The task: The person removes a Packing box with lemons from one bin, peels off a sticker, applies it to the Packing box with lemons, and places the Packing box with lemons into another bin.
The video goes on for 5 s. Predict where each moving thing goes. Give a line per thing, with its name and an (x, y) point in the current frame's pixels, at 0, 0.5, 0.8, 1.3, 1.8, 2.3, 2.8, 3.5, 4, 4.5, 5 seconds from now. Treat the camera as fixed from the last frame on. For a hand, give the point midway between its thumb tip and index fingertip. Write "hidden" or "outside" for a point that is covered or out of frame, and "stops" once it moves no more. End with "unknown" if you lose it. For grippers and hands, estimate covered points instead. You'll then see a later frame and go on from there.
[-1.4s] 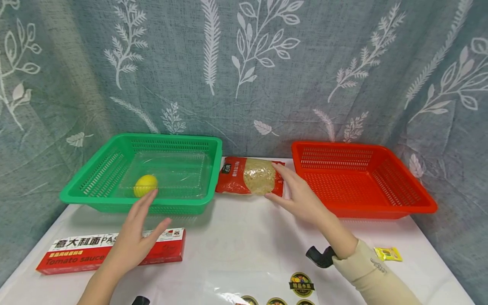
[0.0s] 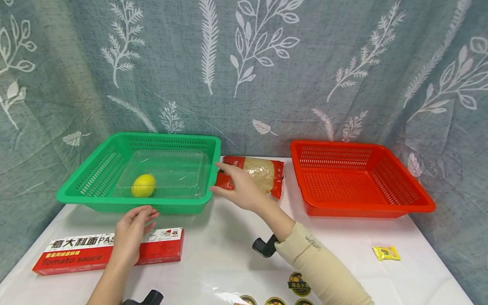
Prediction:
clear plastic box with a lemon: (163, 175) (163, 175) (163, 175) (163, 175) (163, 175) (163, 175) (158, 174) (156, 174) (154, 174) stops
left hand: (146, 204) (143, 201) (139, 199) (137, 197) stops
right hand: (206, 175) (193, 176) (186, 178) (178, 182) (174, 178) (175, 171) (176, 173) (174, 170) (172, 171) stops

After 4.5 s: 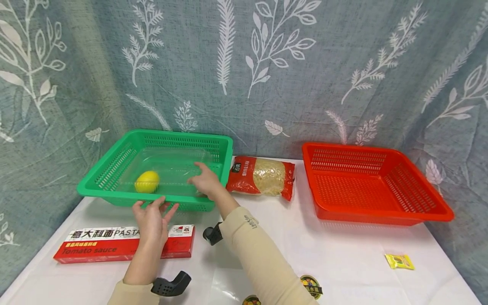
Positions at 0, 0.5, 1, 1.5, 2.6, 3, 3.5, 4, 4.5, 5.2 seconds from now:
clear plastic box with a lemon: (167, 171) (167, 172) (168, 169) (170, 163) (192, 157) (214, 163) (239, 172) (254, 191) (263, 202) (264, 214)
right hand: (184, 170) (184, 171) (188, 167) (195, 159) (230, 155) (252, 161) (276, 175) (291, 193) (299, 203) (300, 216)

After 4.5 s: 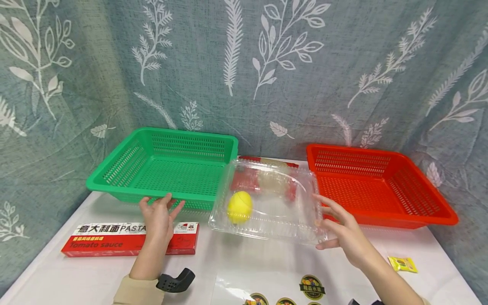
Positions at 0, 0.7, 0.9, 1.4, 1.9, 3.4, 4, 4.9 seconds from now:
clear plastic box with a lemon: (267, 203) (268, 215) (268, 218) (269, 220) (271, 226) (268, 222) stops
left hand: (156, 191) (156, 191) (156, 191) (155, 192) (156, 192) (158, 191) (171, 197) (232, 234)
right hand: (303, 206) (304, 219) (303, 222) (302, 226) (305, 232) (298, 221) (308, 229) (314, 259)

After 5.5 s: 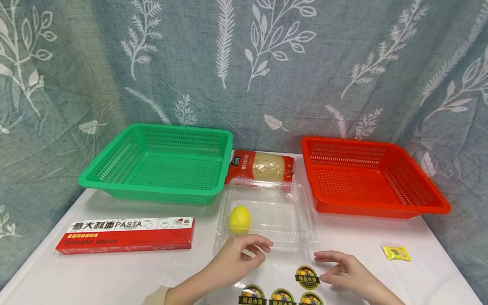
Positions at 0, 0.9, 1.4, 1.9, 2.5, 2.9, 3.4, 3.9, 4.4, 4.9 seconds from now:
left hand: (260, 249) (281, 276) (277, 276) (279, 277) (280, 278) (279, 278) (279, 278) (276, 274) (274, 272) (282, 262)

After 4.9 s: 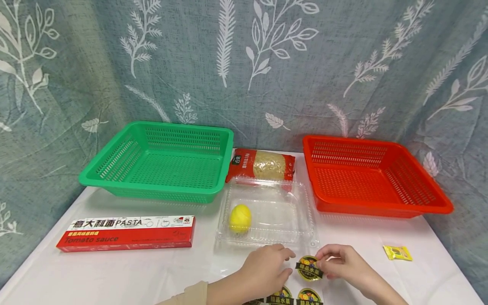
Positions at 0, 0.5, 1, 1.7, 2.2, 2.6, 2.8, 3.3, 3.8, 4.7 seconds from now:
round black and gold fruit sticker: (309, 269) (299, 261) (289, 241) (280, 220) (273, 207) (268, 203) stops
left hand: (282, 262) (277, 256) (269, 240) (258, 217) (252, 205) (249, 201) (249, 201) (248, 203) (249, 204) (254, 206)
right hand: (304, 258) (296, 252) (288, 238) (282, 220) (274, 207) (269, 203) (268, 202) (267, 204) (266, 205) (262, 205)

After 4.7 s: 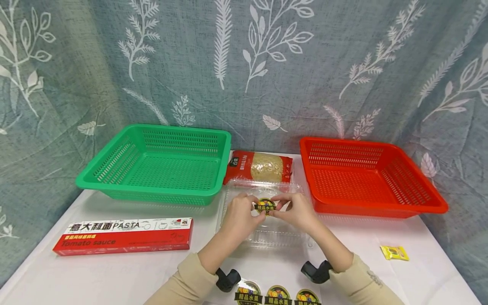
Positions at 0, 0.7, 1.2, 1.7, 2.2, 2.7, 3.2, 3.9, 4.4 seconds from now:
left hand: (252, 207) (247, 201) (240, 198) (229, 197) (221, 199) (219, 202) (221, 199) (221, 197) (220, 195)
right hand: (261, 205) (266, 200) (273, 200) (284, 199) (298, 201) (312, 202) (332, 206) (347, 206) (350, 206)

